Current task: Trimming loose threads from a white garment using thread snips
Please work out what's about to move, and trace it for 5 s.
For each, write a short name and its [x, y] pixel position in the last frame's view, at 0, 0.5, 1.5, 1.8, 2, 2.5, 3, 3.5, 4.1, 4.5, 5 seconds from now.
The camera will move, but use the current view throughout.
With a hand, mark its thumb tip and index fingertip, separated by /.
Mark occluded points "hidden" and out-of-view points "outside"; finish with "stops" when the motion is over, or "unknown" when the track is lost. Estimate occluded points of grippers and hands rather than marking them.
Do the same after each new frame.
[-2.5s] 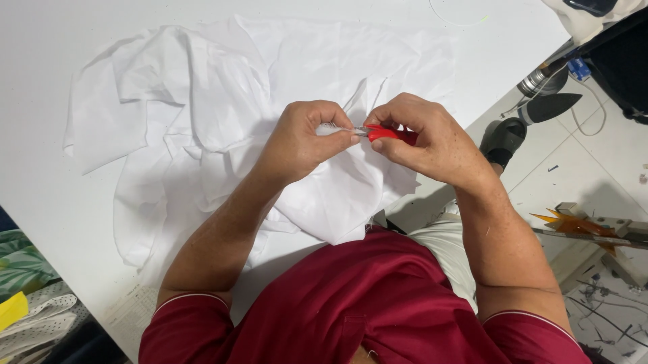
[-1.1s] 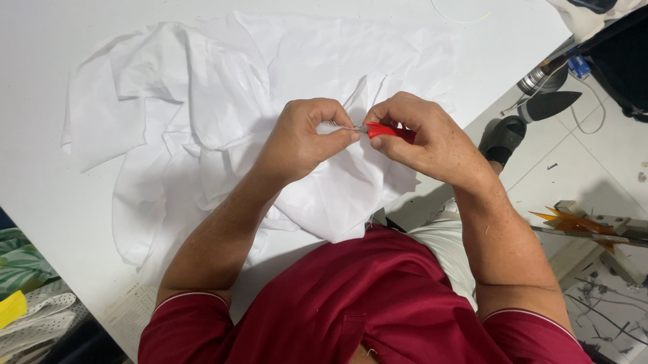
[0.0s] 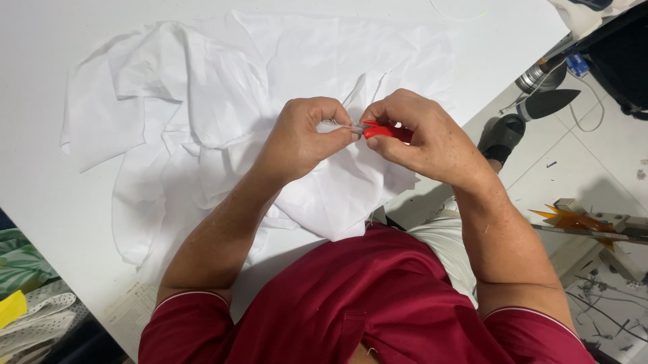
red thread snips: [381, 130] [381, 131] [374, 130] [394, 118] [395, 125] [403, 112] [387, 123] [376, 124] stops
left hand: [350, 134]/[353, 135] [349, 134]/[351, 136] [347, 131]/[351, 135] [354, 128]/[355, 128] [350, 134]/[351, 126] [346, 125]/[347, 120] [344, 122]/[346, 118] [346, 122]/[345, 123] [343, 124]/[343, 127] stops
right hand: [369, 139]/[368, 126] [370, 139]/[369, 125] [364, 136]/[361, 124] [367, 129]/[365, 111] [371, 131]/[370, 127] [383, 113]/[378, 109] [373, 132]/[365, 111] [364, 134]/[360, 117] [360, 129]/[355, 120] stops

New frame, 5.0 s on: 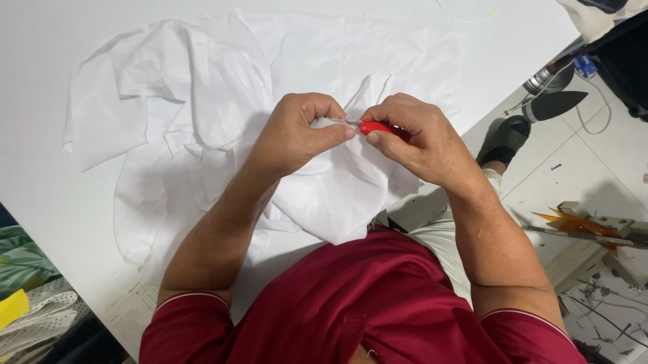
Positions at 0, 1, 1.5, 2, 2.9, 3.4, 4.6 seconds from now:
red thread snips: [377, 127] [385, 130] [386, 129] [377, 132] [381, 127] [398, 127] [378, 129]
right hand: [365, 132]/[359, 127] [376, 138]/[370, 129] [376, 135]/[370, 126] [367, 137]/[364, 127] [366, 135]/[362, 120] [380, 133]/[379, 129] [362, 137]/[360, 124]

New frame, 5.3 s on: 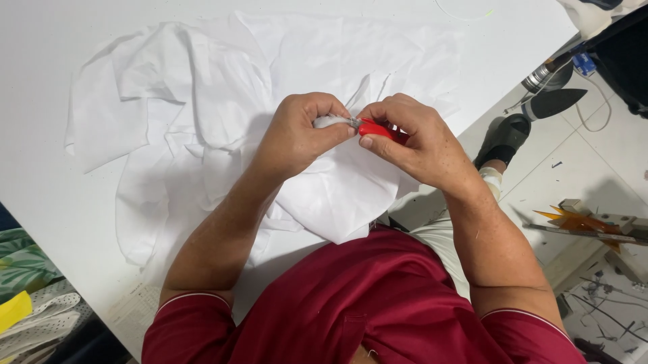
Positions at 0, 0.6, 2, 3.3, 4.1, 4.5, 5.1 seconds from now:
red thread snips: [376, 128] [376, 129] [379, 131] [399, 130] [397, 124] [386, 127] [382, 126]
left hand: [347, 127]/[350, 127] [351, 126]/[354, 126] [347, 124]/[354, 124] [344, 101]/[356, 111] [347, 120]/[352, 114] [347, 122]/[352, 118] [345, 122]/[351, 121]
right hand: [358, 140]/[358, 124] [358, 138]/[359, 124] [363, 139]/[361, 124] [377, 139]/[378, 134] [380, 138]/[379, 108] [371, 139]/[371, 117] [368, 134]/[364, 119]

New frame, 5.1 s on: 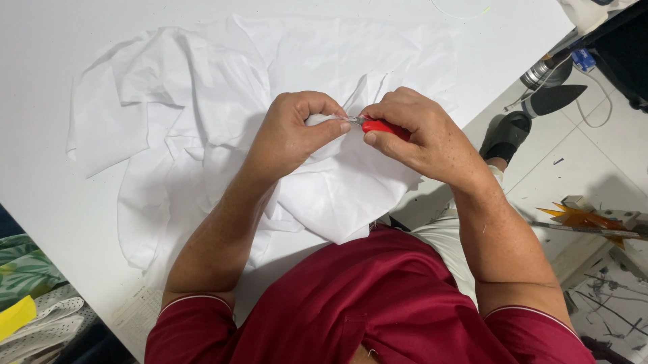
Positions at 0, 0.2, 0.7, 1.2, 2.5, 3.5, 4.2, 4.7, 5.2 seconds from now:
left hand: [342, 122]/[348, 121] [341, 124]/[347, 123] [341, 125]/[346, 126] [344, 126]/[349, 127] [344, 129]/[348, 132] stops

